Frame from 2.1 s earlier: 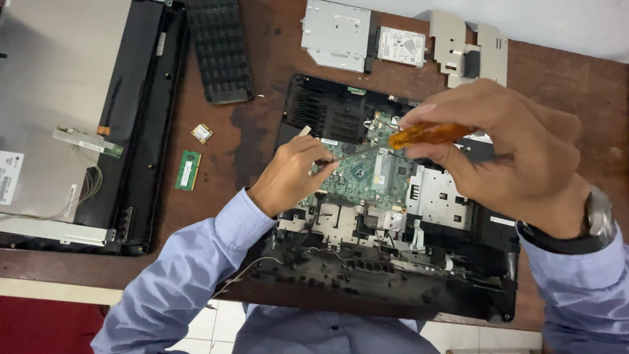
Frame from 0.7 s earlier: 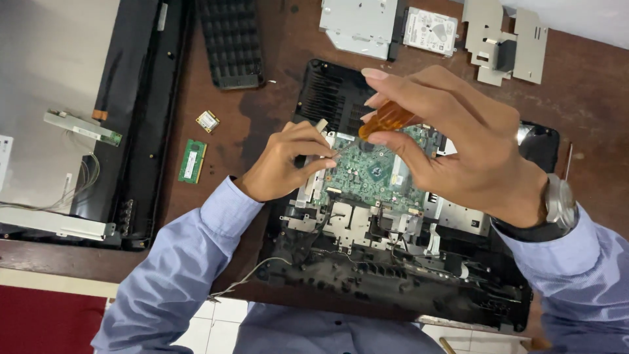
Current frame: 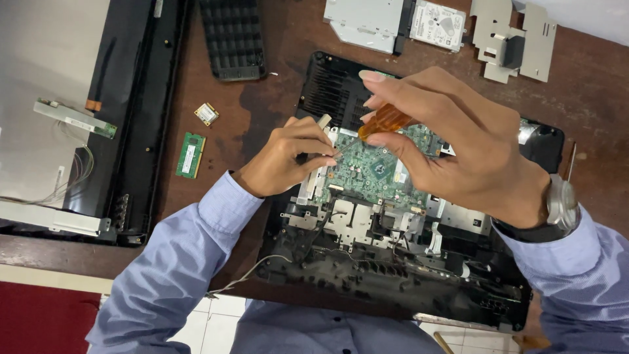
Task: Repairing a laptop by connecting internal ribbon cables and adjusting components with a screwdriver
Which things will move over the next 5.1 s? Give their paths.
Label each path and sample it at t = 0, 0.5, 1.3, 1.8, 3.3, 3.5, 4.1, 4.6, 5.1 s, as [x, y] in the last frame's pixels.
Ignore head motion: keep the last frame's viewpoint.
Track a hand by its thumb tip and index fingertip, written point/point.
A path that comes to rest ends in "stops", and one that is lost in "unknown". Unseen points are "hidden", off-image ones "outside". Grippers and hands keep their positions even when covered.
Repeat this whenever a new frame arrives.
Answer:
orange-handled screwdriver: [366, 132] [364, 134] [354, 135] [356, 138] [363, 150] stops
right hand: [366, 129]/[374, 84] [374, 132]/[370, 87] [383, 127]/[348, 98] [398, 117]/[373, 122] [382, 176]/[388, 109] [386, 161]/[388, 124] [369, 173]/[414, 140] [371, 181]/[385, 123] [426, 145]/[392, 150]

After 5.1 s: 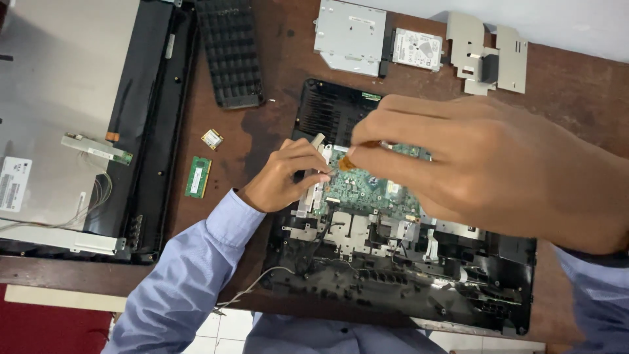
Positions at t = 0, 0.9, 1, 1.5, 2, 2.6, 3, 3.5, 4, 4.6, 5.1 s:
orange-handled screwdriver: [347, 162] [346, 162] [348, 160] [348, 163] [345, 161] [341, 159] [345, 154] [345, 161] [399, 171] [402, 169] [401, 196]
left hand: [330, 179]/[330, 175] [328, 177]/[328, 174] [329, 179]/[329, 173] [329, 180]/[330, 173] [330, 178]/[328, 173] [329, 179]/[329, 173] [329, 177]/[328, 173] [328, 179]/[327, 174] [360, 191]/[363, 188] [357, 185]/[360, 181] [331, 172]/[347, 179]
right hand: [399, 152]/[369, 158] [406, 143]/[371, 155] [366, 153]/[384, 153] [358, 177]/[396, 151] [353, 172]/[382, 144] [371, 165]/[345, 141] [369, 150]/[353, 125] [396, 136]/[362, 137] [405, 178]/[394, 141] [407, 180]/[387, 144] [404, 194]/[374, 202]

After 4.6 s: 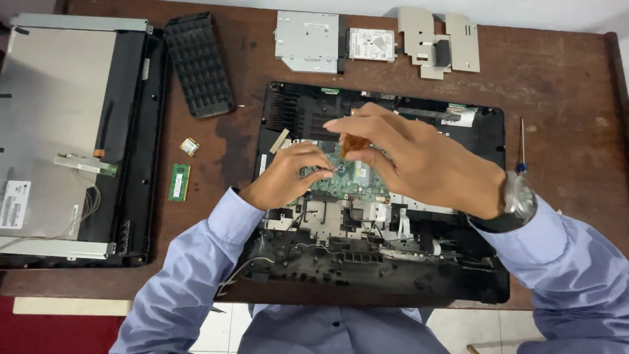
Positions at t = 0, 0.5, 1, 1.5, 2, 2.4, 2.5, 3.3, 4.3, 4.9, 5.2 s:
orange-handled screwdriver: [351, 147] [343, 166] [345, 157] [347, 149] [362, 143] [370, 149] [371, 149] [357, 142] [359, 136] [361, 138] [360, 141]
left hand: [332, 176]/[335, 172] [305, 166]/[320, 170] [317, 177]/[311, 166] [312, 182]/[300, 178] [305, 184]/[289, 175] [301, 183]/[283, 174] [302, 183]/[283, 174] [308, 190]/[281, 149] [291, 170]/[286, 162] stops
right hand: [360, 157]/[331, 125] [353, 168]/[309, 170] [363, 160]/[327, 154] [383, 156]/[367, 115] [397, 133]/[386, 125] [408, 136]/[392, 122] [406, 133]/[389, 123] [378, 134]/[381, 110] [376, 135]/[380, 113] [389, 139]/[409, 93] [380, 139]/[376, 119]

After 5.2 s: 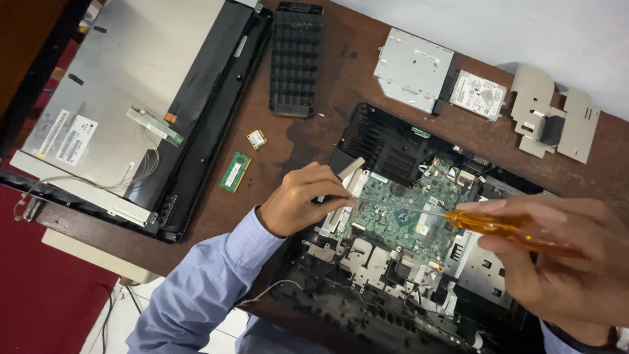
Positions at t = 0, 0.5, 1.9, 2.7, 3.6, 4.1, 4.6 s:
orange-handled screwdriver: [453, 216] [439, 219] [405, 211] [396, 209] [400, 209] [407, 210] [402, 203]
left hand: [356, 206]/[348, 198] [362, 213]/[355, 206] [363, 220]/[368, 212] [363, 220]/[370, 210] [402, 235]/[417, 171] [402, 225]/[418, 165] [399, 210]/[415, 165]
right hand: [480, 226]/[482, 201] [459, 250]/[441, 208] [414, 232]/[419, 184] [408, 244]/[417, 189] [361, 241]/[431, 204] [398, 233]/[433, 203] [411, 234]/[404, 188]

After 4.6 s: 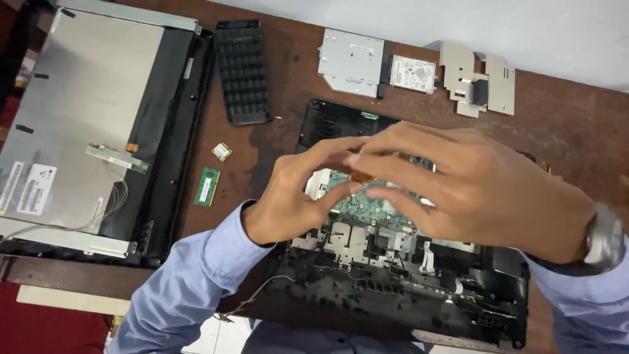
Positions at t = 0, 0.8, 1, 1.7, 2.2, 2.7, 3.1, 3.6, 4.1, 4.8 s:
orange-handled screwdriver: [361, 177] [358, 176] [358, 178] [356, 183] [434, 242] [435, 210] [445, 195] [372, 173] [355, 172] [359, 178]
left hand: [362, 186]/[365, 142] [365, 193]/[360, 176] [369, 196]/[372, 172] [360, 194]/[373, 169] [376, 228]/[388, 194] [314, 201]/[330, 196] [333, 198]/[345, 177] [338, 200]/[346, 193] [333, 199]/[340, 192] [337, 196]/[349, 160]
right hand: [374, 202]/[358, 163] [366, 198]/[356, 163] [367, 190]/[373, 165] [382, 186]/[370, 176] [384, 197]/[389, 174] [458, 219]/[446, 205] [472, 207]/[472, 186] [362, 178]/[365, 138] [350, 183]/[344, 143] [357, 179]/[370, 164]

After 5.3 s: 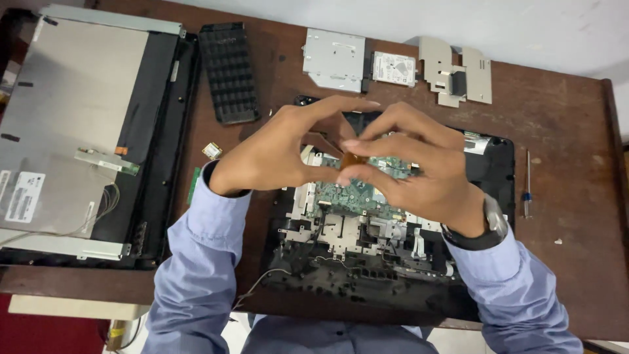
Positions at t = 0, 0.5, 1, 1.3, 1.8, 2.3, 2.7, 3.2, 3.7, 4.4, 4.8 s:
orange-handled screwdriver: [350, 161] [345, 163] [350, 161] [342, 160] [346, 163] [346, 168] [369, 165] [413, 167] [415, 167] [458, 169] [483, 178]
left hand: [354, 178]/[376, 106] [356, 189]/[374, 126] [361, 195]/[365, 160] [349, 179]/[350, 161] [347, 176]/[370, 144] [357, 183]/[376, 140] [350, 193]/[362, 169] [363, 188]/[363, 183] [363, 189]/[363, 182] [362, 189]/[366, 181] [372, 196]/[368, 189]
right hand: [342, 181]/[348, 148] [374, 144]/[352, 157] [349, 170]/[352, 148] [351, 158]/[339, 149] [368, 150]/[349, 159] [358, 160]/[350, 170] [374, 176]/[364, 174] [406, 169]/[401, 146] [408, 168]/[400, 147] [459, 164]/[472, 140] [493, 177]/[525, 152]

